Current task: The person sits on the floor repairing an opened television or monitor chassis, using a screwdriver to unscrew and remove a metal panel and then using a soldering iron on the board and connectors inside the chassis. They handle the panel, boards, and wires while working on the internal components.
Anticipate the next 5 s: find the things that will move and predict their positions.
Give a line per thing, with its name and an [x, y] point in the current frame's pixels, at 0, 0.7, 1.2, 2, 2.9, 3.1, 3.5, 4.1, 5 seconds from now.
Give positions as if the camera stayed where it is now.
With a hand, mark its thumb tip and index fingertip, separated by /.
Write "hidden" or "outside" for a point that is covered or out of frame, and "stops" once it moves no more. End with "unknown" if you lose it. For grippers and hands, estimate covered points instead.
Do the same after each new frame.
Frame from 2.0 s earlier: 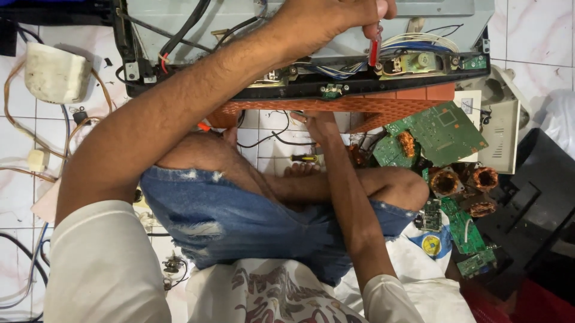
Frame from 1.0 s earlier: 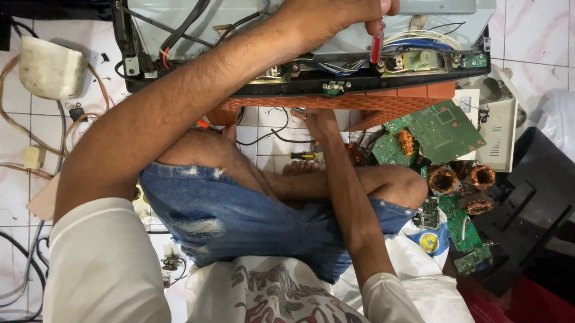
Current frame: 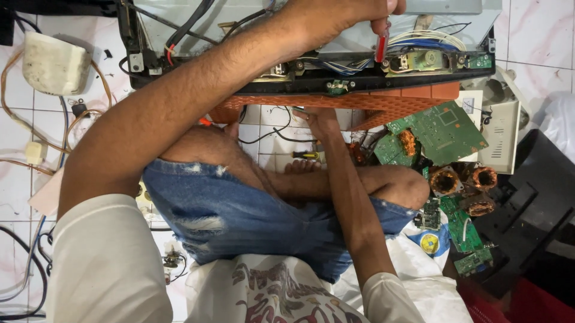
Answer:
red-handled screwdriver: [385, 27] [384, 26] [386, 28] [387, 24] [387, 24] [392, 20] [398, 22] [395, 43] [397, 22]
smartphone: [301, 109] [311, 113] [310, 113] [304, 113] [307, 112] [307, 112] [307, 112] [307, 112] [284, 105]
left hand: [390, 5]/[379, 33] [391, 8]/[382, 19] [388, 14]/[381, 25] [391, 12]/[388, 17] [391, 11]/[395, 13] [393, 4]/[390, 13] [398, 3]/[392, 13] [404, 19]/[397, 31] [399, 3]/[395, 11]
right hand: [306, 106]/[312, 103] [299, 115]/[301, 108] [309, 140]/[309, 134] [316, 158]/[316, 153] [313, 121]/[315, 121] [313, 131]/[315, 129] [408, 67]/[427, 43] [356, 107]/[349, 91] [276, 111]/[285, 118]

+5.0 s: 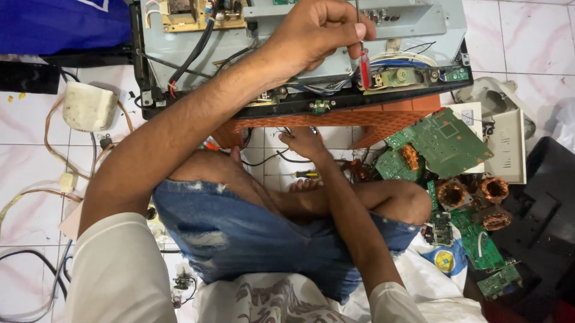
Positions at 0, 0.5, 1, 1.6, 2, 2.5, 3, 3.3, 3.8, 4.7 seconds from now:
red-handled screwdriver: [362, 50] [363, 50] [362, 50] [361, 50] [364, 49] [361, 48] [361, 45] [355, 41] [355, 44] [355, 46]
left hand: [360, 35]/[360, 42] [360, 35]/[358, 43] [359, 35]/[357, 42] [359, 35]/[355, 44] [363, 33]/[362, 42] [360, 33]/[355, 42] [357, 29]/[361, 33] [351, 25]/[360, 25] [348, 26]/[353, 32] [348, 25]/[358, 28]
right hand: [283, 137]/[292, 143] [292, 133]/[300, 142] [294, 134]/[300, 144] [297, 129]/[305, 140] [296, 130]/[305, 139] [296, 134]/[300, 139] [298, 133]/[302, 140] [294, 130]/[300, 142] [289, 133]/[295, 145] [301, 132]/[317, 143]

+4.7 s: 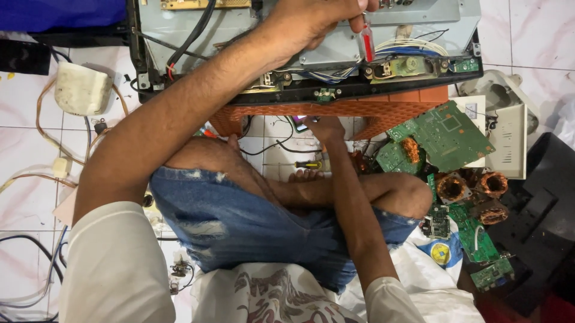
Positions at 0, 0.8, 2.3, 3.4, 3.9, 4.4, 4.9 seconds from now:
red-handled screwdriver: [366, 27] [364, 26] [365, 23] [419, 39] [404, 48] [405, 47] [392, 51]
smartphone: [300, 123] [303, 122] [297, 117] [330, 115] stops
left hand: [359, 2]/[369, 6] [356, 1]/[366, 3] outside/[368, 1] [411, 16]/[425, 4] outside outside outside
right hand: [303, 120]/[318, 131] [305, 113]/[318, 112] [292, 120]/[303, 131] [406, 76]/[394, 71] [399, 88]/[388, 87] [410, 81]/[381, 83] [401, 75]/[377, 69]

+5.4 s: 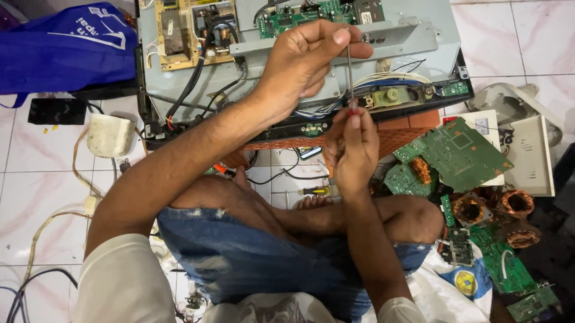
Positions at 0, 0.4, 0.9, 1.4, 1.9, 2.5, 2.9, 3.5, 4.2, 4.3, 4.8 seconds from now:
red-handled screwdriver: [351, 92] [355, 92] [359, 92] [387, 88] [386, 91] [382, 90] [383, 90] [384, 90] [382, 91] stops
left hand: [341, 42]/[354, 44] [341, 46]/[358, 41] [340, 41]/[361, 42] [329, 34]/[342, 17] [328, 49]/[335, 15] [333, 57]/[338, 19] [334, 59]/[340, 20] [334, 61]/[340, 21] stops
right hand: [356, 118]/[340, 118] [360, 120]/[339, 120] [365, 118]/[344, 119] [388, 109]/[374, 111] [389, 109]/[383, 118] [383, 108]/[380, 120] [385, 109]/[380, 119] [384, 105]/[387, 100] [383, 105]/[389, 95] [381, 105]/[385, 99] [376, 107]/[384, 104]

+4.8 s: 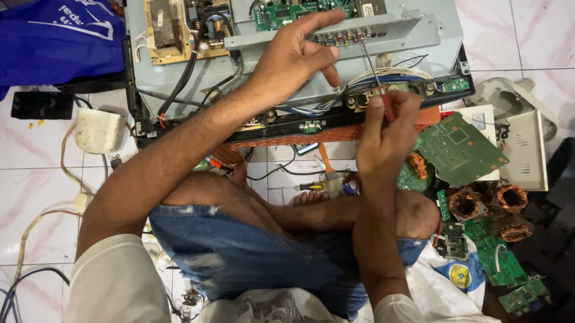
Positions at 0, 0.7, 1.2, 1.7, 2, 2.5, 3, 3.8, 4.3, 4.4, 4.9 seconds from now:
left hand: [333, 55]/[342, 13] [333, 58]/[342, 14] [333, 58]/[343, 15] [333, 60]/[343, 16] [335, 60]/[343, 16] [333, 59]/[343, 16] [331, 60]/[341, 16] [331, 62]/[343, 17] [331, 65]/[344, 17] [333, 66]/[344, 17] [331, 71]/[342, 19]
right hand: [377, 100]/[384, 97] [377, 101]/[388, 94] [382, 99]/[376, 107] [371, 101]/[384, 98] [388, 99]/[384, 96] [384, 97]/[384, 92] [377, 101]/[383, 94] stops

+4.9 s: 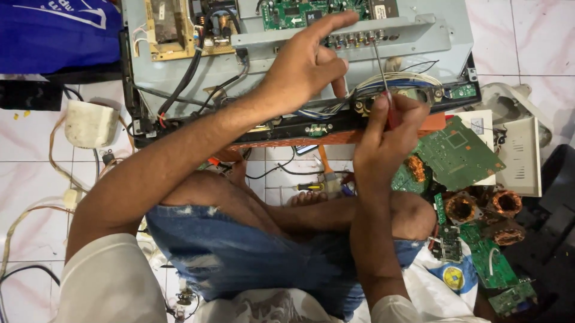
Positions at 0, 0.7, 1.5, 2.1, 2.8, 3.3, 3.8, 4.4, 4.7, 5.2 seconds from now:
red-handled screwdriver: [386, 88] [386, 89] [385, 90] [381, 89] [376, 90] [376, 90] [373, 92] [386, 91] [375, 93] [387, 89]
left hand: [340, 69]/[354, 15] [337, 73]/[353, 18] [332, 79]/[351, 18] [331, 79]/[350, 20] [330, 79]/[350, 22] [327, 80]/[346, 24] [328, 83]/[346, 23] [329, 81]/[347, 26] stops
right hand: [382, 101]/[392, 99] [386, 100]/[393, 102] [381, 97]/[389, 103] [379, 100]/[393, 99] [370, 102]/[380, 103] [370, 104]/[380, 106] [379, 100]/[370, 117] [389, 98]/[395, 103] [380, 103]/[376, 109] [393, 101]/[394, 107]

